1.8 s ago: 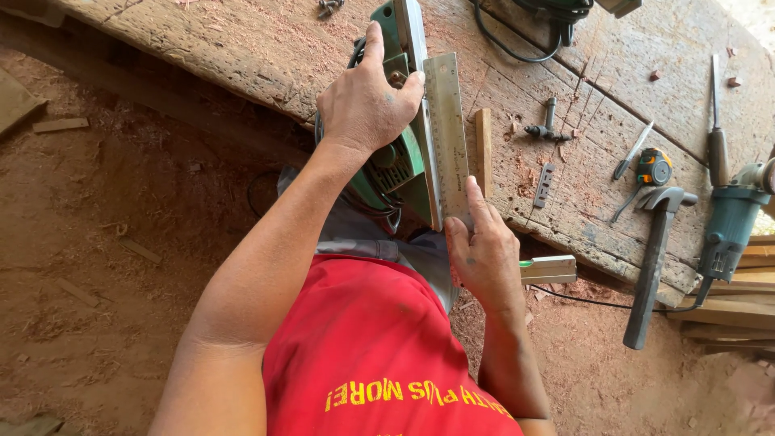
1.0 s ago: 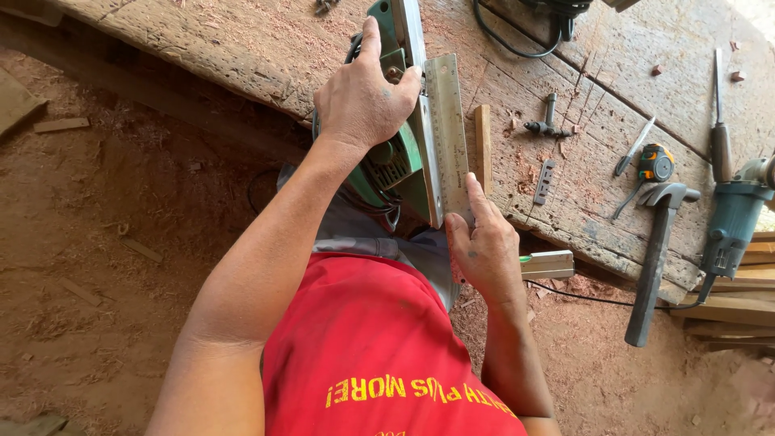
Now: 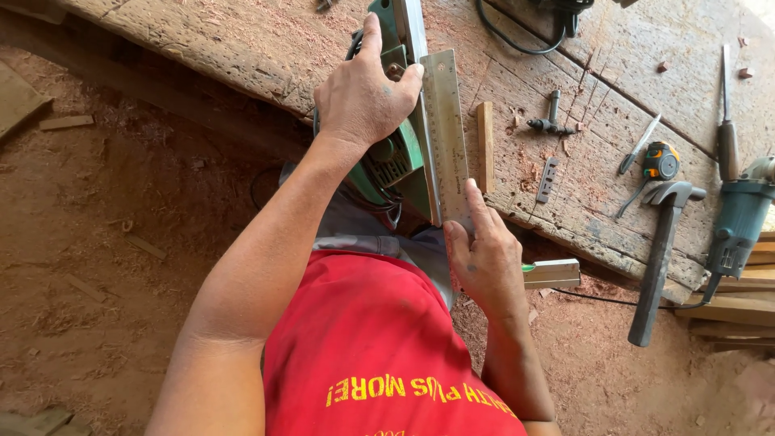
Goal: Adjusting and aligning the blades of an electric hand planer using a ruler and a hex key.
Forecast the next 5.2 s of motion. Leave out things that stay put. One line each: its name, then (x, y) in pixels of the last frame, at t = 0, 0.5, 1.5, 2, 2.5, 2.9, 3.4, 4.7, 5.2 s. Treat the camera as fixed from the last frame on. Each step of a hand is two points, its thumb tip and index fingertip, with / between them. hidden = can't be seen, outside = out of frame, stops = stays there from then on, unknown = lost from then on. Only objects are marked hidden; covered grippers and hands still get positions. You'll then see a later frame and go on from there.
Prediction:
green electric hand planer: (403, 133) (404, 125) (422, 108) stops
metal try square ruler: (451, 163) (569, 153) (633, 185) stops
small wooden stick: (486, 145) (486, 145) (538, 57) (520, 39) (531, 35) (520, 38) (543, 40) (515, 39) (494, 102)
left hand: (411, 70)/(363, 12) (408, 72)/(364, 11) (432, 61)/outside (434, 62)/outside (431, 60)/outside (432, 60)/outside (432, 57)/outside (435, 60)/outside (427, 30)/outside
right hand: (449, 224)/(472, 180) (541, 191)/(573, 164) (515, 69)/(517, 68) (508, 45)/(503, 43) (507, 45)/(494, 46) (495, 48)/(484, 48) (499, 51)/(488, 47) (484, 63)/(473, 56) (522, 124)/(528, 124)

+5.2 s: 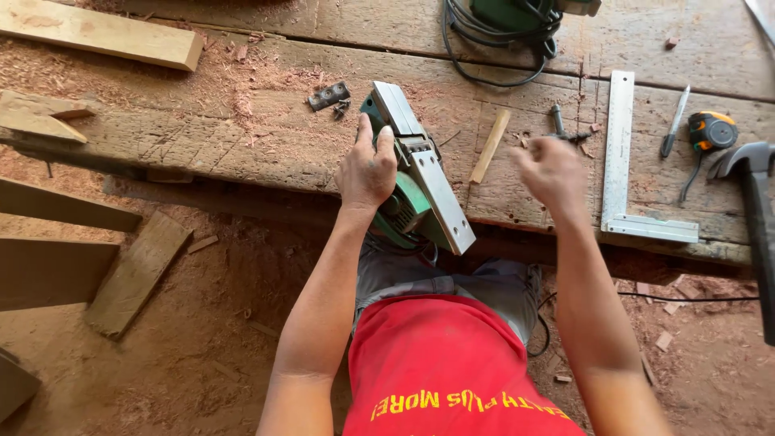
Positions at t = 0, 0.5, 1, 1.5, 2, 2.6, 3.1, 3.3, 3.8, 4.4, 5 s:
green electric hand planer: (413, 174) (404, 181) (404, 190) stops
metal try square ruler: (616, 170) (602, 162) (423, 209) (391, 210) (391, 205) (393, 204) (393, 203) (411, 198) (402, 203) (416, 201) (411, 200)
left hand: (386, 128)/(358, 113) (379, 139)/(351, 122) (392, 151)/(355, 127) (390, 150)/(352, 128) stops
right hand: (517, 155)/(529, 152) (607, 184)/(646, 154) (462, 246)/(487, 187) (455, 248)/(457, 197) (456, 247)/(456, 197) (456, 246)/(457, 195) (457, 247)/(456, 197) (464, 238)/(468, 190) (459, 244)/(460, 196) (466, 235)/(468, 189) (464, 238)/(465, 192)

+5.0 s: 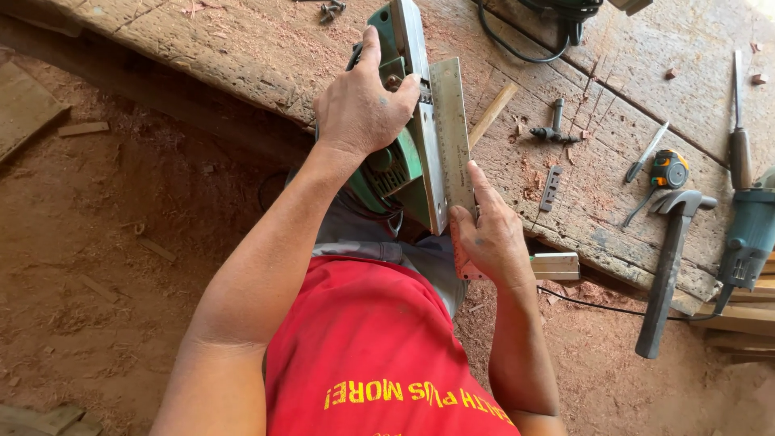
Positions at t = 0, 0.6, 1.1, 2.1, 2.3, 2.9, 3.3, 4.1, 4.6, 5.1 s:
green electric hand planer: (406, 138) (405, 139) (410, 130) (417, 118) (417, 119) (417, 116) (418, 116) (413, 118) (406, 123) (401, 128)
metal try square ruler: (457, 167) (456, 167) (613, 163) (626, 185) (626, 185) (626, 185) (626, 185) (605, 172) (566, 164) (452, 167)
small wooden stick: (492, 115) (492, 115) (492, 115) (554, 52) (519, 49) (527, 44) (527, 46) (474, 83) stops
left hand: (408, 83)/(362, 28) (406, 85)/(358, 26) (409, 85)/(365, 28) (426, 70)/(376, 7) (425, 70)/(376, 8) (425, 67)/(377, 4) (426, 68)/(377, 4) (412, 50)/(374, 6) (415, 64)/(367, 8) (410, 74)/(360, 16)
right hand: (457, 211)/(474, 162) (455, 210)/(473, 160) (590, 188)/(622, 161) (526, 55)/(518, 61) (489, 57)/(485, 62) (468, 68)/(467, 66) (470, 68)/(464, 67) (575, 187)/(599, 178) (524, 213)/(559, 168) (449, 217)/(476, 160)

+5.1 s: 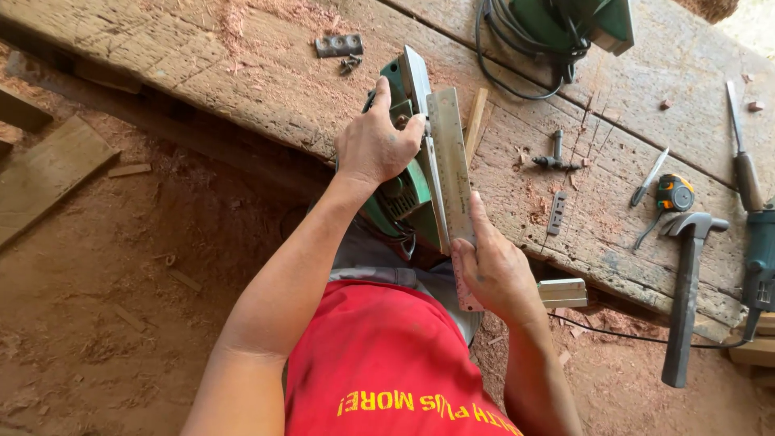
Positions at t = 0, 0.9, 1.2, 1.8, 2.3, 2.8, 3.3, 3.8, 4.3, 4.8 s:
metal try square ruler: (455, 196) (446, 189) (448, 188) (458, 188) (456, 188) (492, 179) (590, 184) (614, 197) stops
small wooden stick: (476, 125) (476, 125) (476, 125) (476, 125) (476, 125) (476, 125) (476, 125) (483, 118) (507, 85) (525, 80)
right hand: (458, 244)/(480, 192) (456, 245)/(473, 191) (459, 243)/(475, 190) (462, 235)/(479, 187) (461, 235)/(477, 186) (498, 222)/(514, 177) (578, 199)/(595, 185) (469, 123)/(479, 124) (480, 96)/(484, 95) (479, 97)/(482, 96)

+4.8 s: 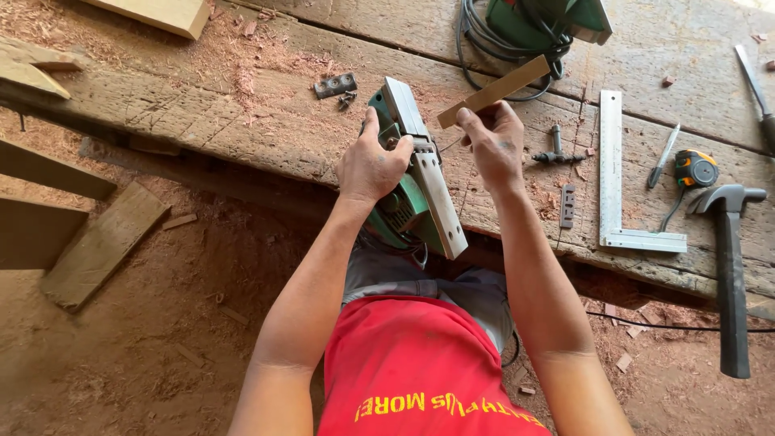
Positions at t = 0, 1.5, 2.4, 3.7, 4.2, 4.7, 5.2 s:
green electric hand planer: (413, 177) (410, 179) (409, 186) stops
metal try square ruler: (610, 183) (611, 177) (445, 195) (435, 197) (440, 195) (419, 204) (416, 202)
small wooden stick: (493, 92) (482, 140) stops
left hand: (406, 142)/(365, 108) (391, 129)/(364, 111) (402, 147)/(359, 118) (402, 156)/(359, 118) stops
right hand: (458, 115)/(462, 114) (600, 202)/(618, 190) (466, 236)/(480, 187) (463, 238)/(472, 190) (466, 239)/(478, 189) (455, 255)/(464, 202) (454, 254)/(461, 201)

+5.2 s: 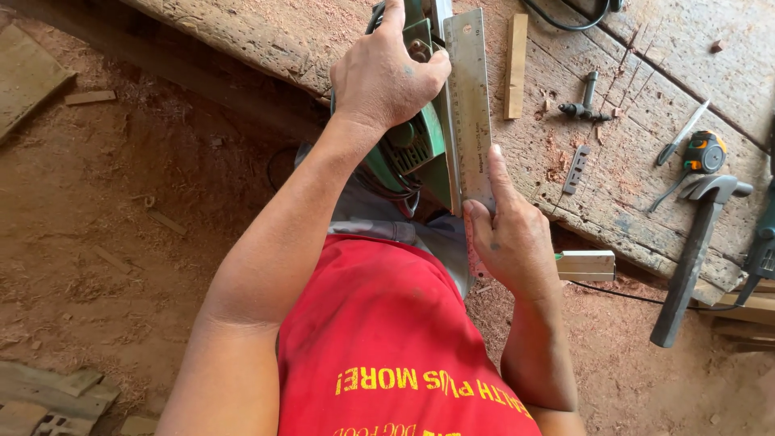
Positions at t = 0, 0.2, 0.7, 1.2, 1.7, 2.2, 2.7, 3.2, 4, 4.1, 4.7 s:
green electric hand planer: (424, 111) (423, 111) (425, 109) (436, 89) (442, 87) (440, 88) (441, 87) (438, 86) (435, 91) (436, 90) (431, 98)
metal try square ruler: (473, 143) (473, 143) (641, 155) (656, 168) (656, 168) (656, 168) (656, 168) (656, 168) (683, 155) (706, 143) (484, 130)
small wooden stick: (516, 65) (516, 65) (516, 65) (516, 65) (550, 27) (537, 22) (554, 24) (535, 32) (521, 41) stops
left hand: (435, 60)/outside (434, 56)/outside (431, 54)/outside (448, 37)/outside (448, 42)/outside (448, 41)/outside (448, 40)/outside (446, 27)/outside (445, 29)/outside (444, 35)/outside (440, 43)/outside
right hand: (470, 206)/(499, 145) (469, 205)/(499, 143) (613, 174)/(646, 155) (522, 80)/(551, 67) (538, 44)/(538, 19) (519, 27)/(515, 30) (517, 32)/(512, 33) (509, 55)/(501, 59) (632, 170)/(667, 158) (631, 169)/(661, 149) (484, 165)/(506, 120)

